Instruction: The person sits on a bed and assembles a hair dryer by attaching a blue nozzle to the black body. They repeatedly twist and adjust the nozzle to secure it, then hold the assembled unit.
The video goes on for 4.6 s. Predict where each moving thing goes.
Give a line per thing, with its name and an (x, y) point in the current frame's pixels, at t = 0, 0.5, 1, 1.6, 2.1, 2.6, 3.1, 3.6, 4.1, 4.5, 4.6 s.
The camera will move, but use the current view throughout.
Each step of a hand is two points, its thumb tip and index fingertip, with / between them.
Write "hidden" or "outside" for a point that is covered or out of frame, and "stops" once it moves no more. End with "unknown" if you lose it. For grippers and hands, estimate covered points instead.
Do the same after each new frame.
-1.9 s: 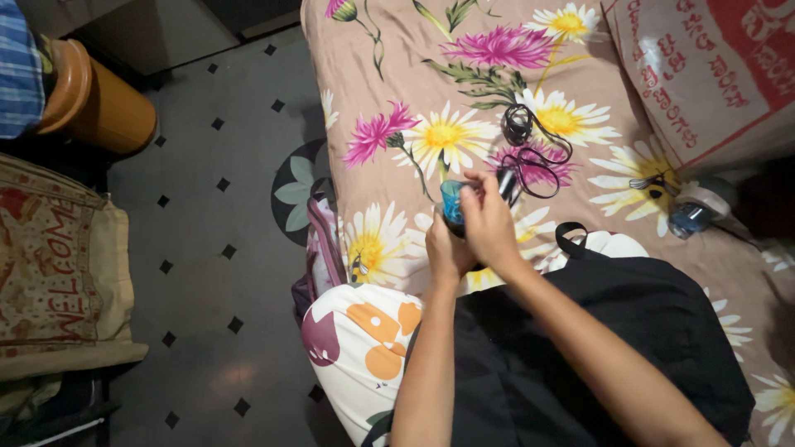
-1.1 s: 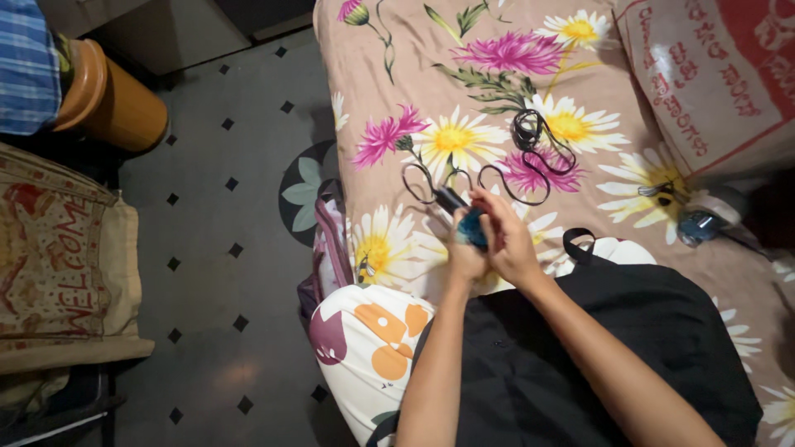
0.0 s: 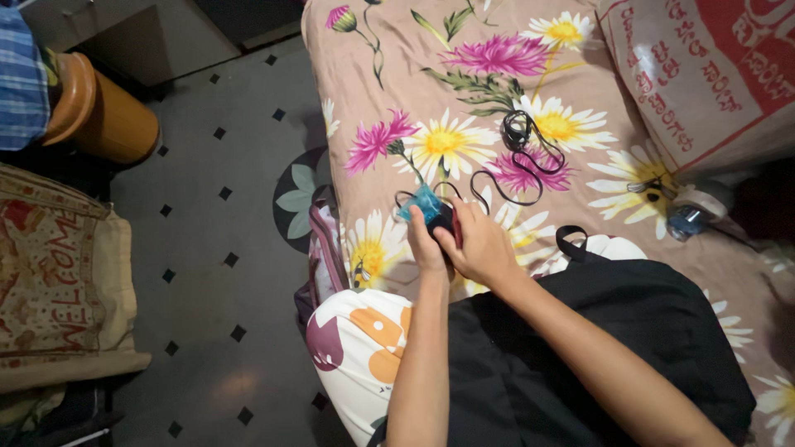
black corded hair dryer: (441, 223) (437, 224) (437, 224) (428, 226) (430, 221) (452, 220) (433, 223) (448, 224) (467, 227) (465, 227) (469, 221)
translucent blue nozzle: (421, 205) (414, 208) (408, 205) (402, 210) (398, 222) (410, 227) (403, 228) (414, 220) (451, 229) (438, 233) (439, 232)
small dark red cloth: (457, 226) (453, 221) (458, 225) (448, 219) (466, 192) (477, 201) (446, 196) hidden hidden hidden hidden
left hand: (410, 210)/(431, 208) (401, 215)/(435, 209) (396, 213)/(434, 212) (387, 217)/(423, 213) (412, 212)/(438, 204) (423, 217)/(454, 207) (414, 219)/(447, 203) (454, 219)/(448, 212) (491, 240)/(471, 219) (479, 238)/(457, 217) (478, 245)/(458, 214)
right hand: (440, 236)/(451, 200) (437, 233)/(452, 198) (436, 237)/(457, 200) (437, 230)/(443, 206) (444, 230)/(441, 200) (475, 223)/(484, 183) (442, 209)/(447, 178) (472, 215)/(469, 197) (471, 256)/(486, 210) (465, 258)/(479, 213) (468, 262)/(482, 217)

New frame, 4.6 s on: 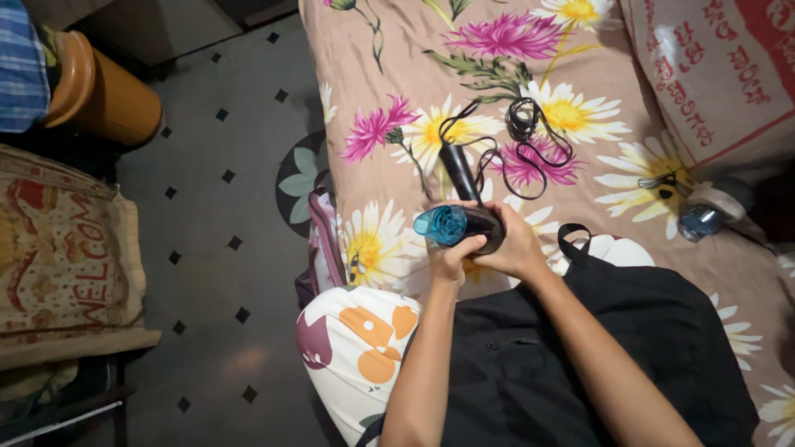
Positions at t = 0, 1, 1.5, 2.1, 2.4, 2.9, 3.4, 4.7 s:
black corded hair dryer: (473, 214) (465, 191) (447, 203) (426, 212) (423, 213) (432, 207) (431, 200) (435, 197)
translucent blue nozzle: (442, 223) (441, 206) (478, 217) (473, 235) (467, 238) (482, 232) (477, 232) (465, 213)
small dark red cloth: hidden (474, 202) (477, 218) (479, 234) (481, 241) (499, 229) (494, 237) (480, 229)
left hand: (482, 240)/(461, 206) (471, 213)/(462, 201) (483, 224)/(461, 199) (461, 250)/(459, 214) (457, 253)/(455, 219) (465, 246)/(467, 212) (461, 242)/(466, 206) (457, 211)/(465, 196)
right hand: (471, 255)/(488, 208) (476, 210)/(468, 186) (479, 214)/(481, 195) (463, 253)/(466, 216) (466, 257)/(459, 216) (473, 233)/(490, 233) (478, 249)/(481, 211) (475, 238)/(485, 186)

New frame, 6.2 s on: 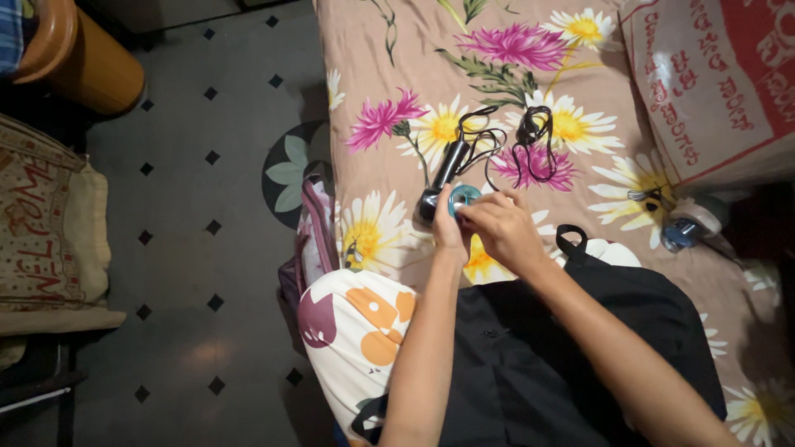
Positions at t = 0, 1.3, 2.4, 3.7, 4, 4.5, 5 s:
small dark red cloth: hidden hidden hidden (485, 191) (484, 193) (482, 205) (503, 203)
left hand: (444, 188)/(461, 191) (442, 183)/(465, 184) (436, 184)/(458, 193) (482, 229)/(466, 195) (480, 222)/(466, 189) (476, 215)/(458, 185) (448, 199)/(453, 189)
right hand: (473, 224)/(464, 209) (470, 213)/(459, 199) (479, 228)/(460, 213) (491, 208)/(484, 194) (492, 208)/(485, 196) (491, 209)/(487, 200) (506, 206)/(508, 193)

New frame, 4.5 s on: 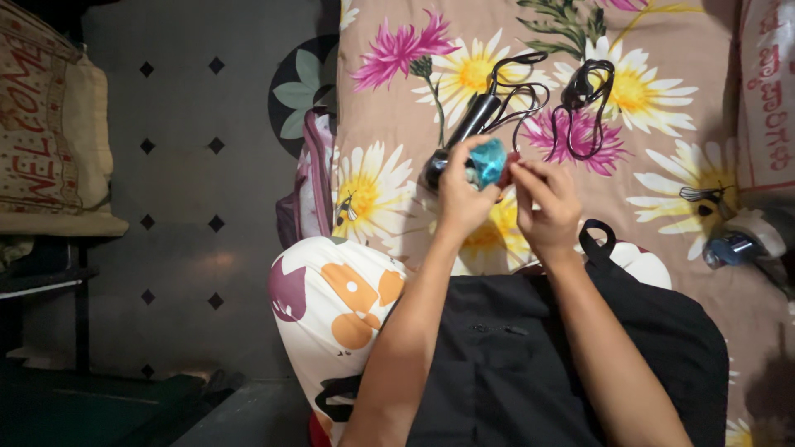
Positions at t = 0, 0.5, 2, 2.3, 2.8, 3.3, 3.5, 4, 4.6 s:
translucent blue nozzle: (486, 163) (485, 146) (497, 175) (499, 175) (492, 172) (486, 171) (493, 177) stops
small dark red cloth: (509, 169) (537, 169) (528, 171) (527, 170) (521, 175) (514, 181) (520, 175) (515, 186) (521, 181)
left hand: (502, 177)/(487, 138) (471, 154)/(481, 141) (468, 151)/(507, 180) (469, 152)/(507, 179) (460, 152)/(502, 169) (453, 151)/(502, 173) (464, 150)/(509, 181) (462, 158)/(501, 175) (464, 157)/(506, 174)
right hand: (520, 175)/(517, 164) (540, 172)/(546, 158) (534, 172)/(537, 157) (534, 169)/(538, 154) (527, 177)/(528, 165) (523, 182)/(525, 167) (526, 176)/(528, 161) (518, 187)/(523, 171) (520, 182)/(526, 169)

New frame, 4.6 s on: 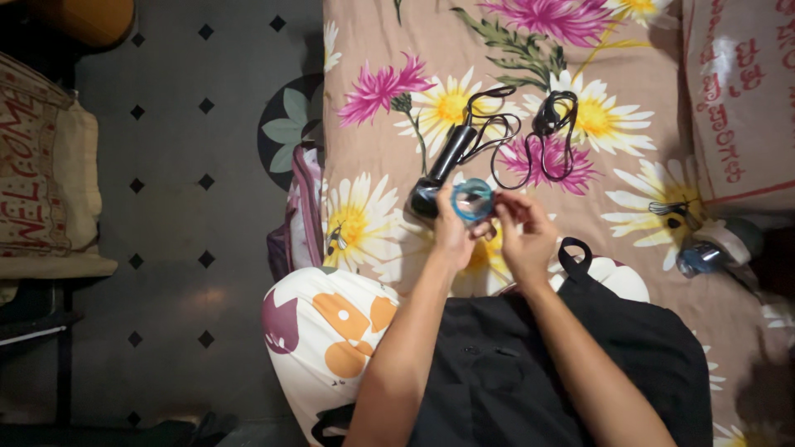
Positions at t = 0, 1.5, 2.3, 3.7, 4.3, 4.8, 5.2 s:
translucent blue nozzle: (472, 201) (491, 221) (483, 222) (489, 203) (495, 211) (502, 197) (486, 206)
small dark red cloth: (499, 206) hidden hidden hidden (514, 204) (524, 196) (515, 202)
left hand: (446, 184)/(486, 199) (473, 189)/(492, 220) (468, 189)/(487, 199) (480, 186)/(487, 181) (497, 201)/(499, 185) (502, 202)/(494, 191) (499, 203)/(493, 191)
right hand: (499, 207)/(503, 194) (499, 207)/(483, 188) (498, 205)/(482, 191) (504, 202)/(492, 185) (513, 201)/(506, 184) (524, 198)/(515, 177) (520, 199)/(514, 182)

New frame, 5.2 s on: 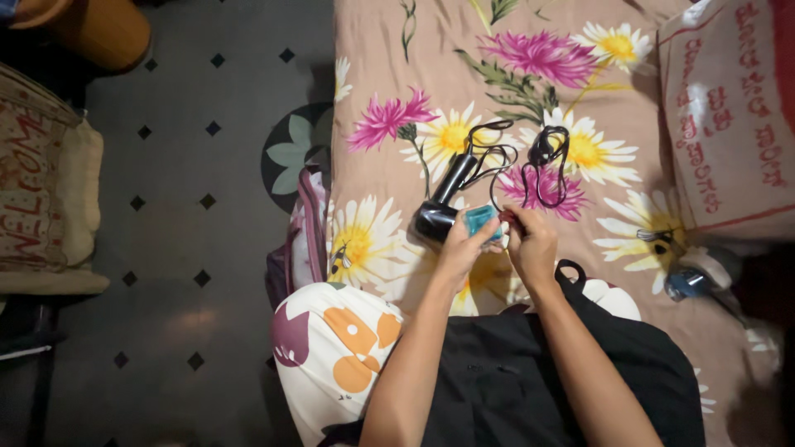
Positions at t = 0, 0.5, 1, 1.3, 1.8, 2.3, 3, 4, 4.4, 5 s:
translucent blue nozzle: (482, 223) (465, 214) (472, 211) (469, 211) (473, 211) (493, 215) (489, 219) (487, 220) (484, 222) (486, 216)
small dark red cloth: (509, 220) (475, 211) (480, 212) (479, 205) (484, 210) (488, 207) (493, 204) (487, 207) hidden hidden
left hand: (494, 220)/(488, 209) (472, 216)/(469, 201) (475, 212)/(471, 194) (475, 208)/(471, 189) (479, 211)/(478, 194) (495, 219)/(493, 196) (496, 217)/(494, 201) (492, 215)/(486, 202) (494, 219)/(485, 213) (503, 223)/(480, 206)
right hand: (514, 217)/(508, 201) (489, 228)/(482, 199) (492, 217)/(490, 207) (491, 220)/(488, 204) (491, 228)/(490, 205) (495, 224)/(503, 215) (500, 213)/(497, 195) (497, 222)/(492, 205) (502, 224)/(495, 209) (514, 214)/(501, 235)

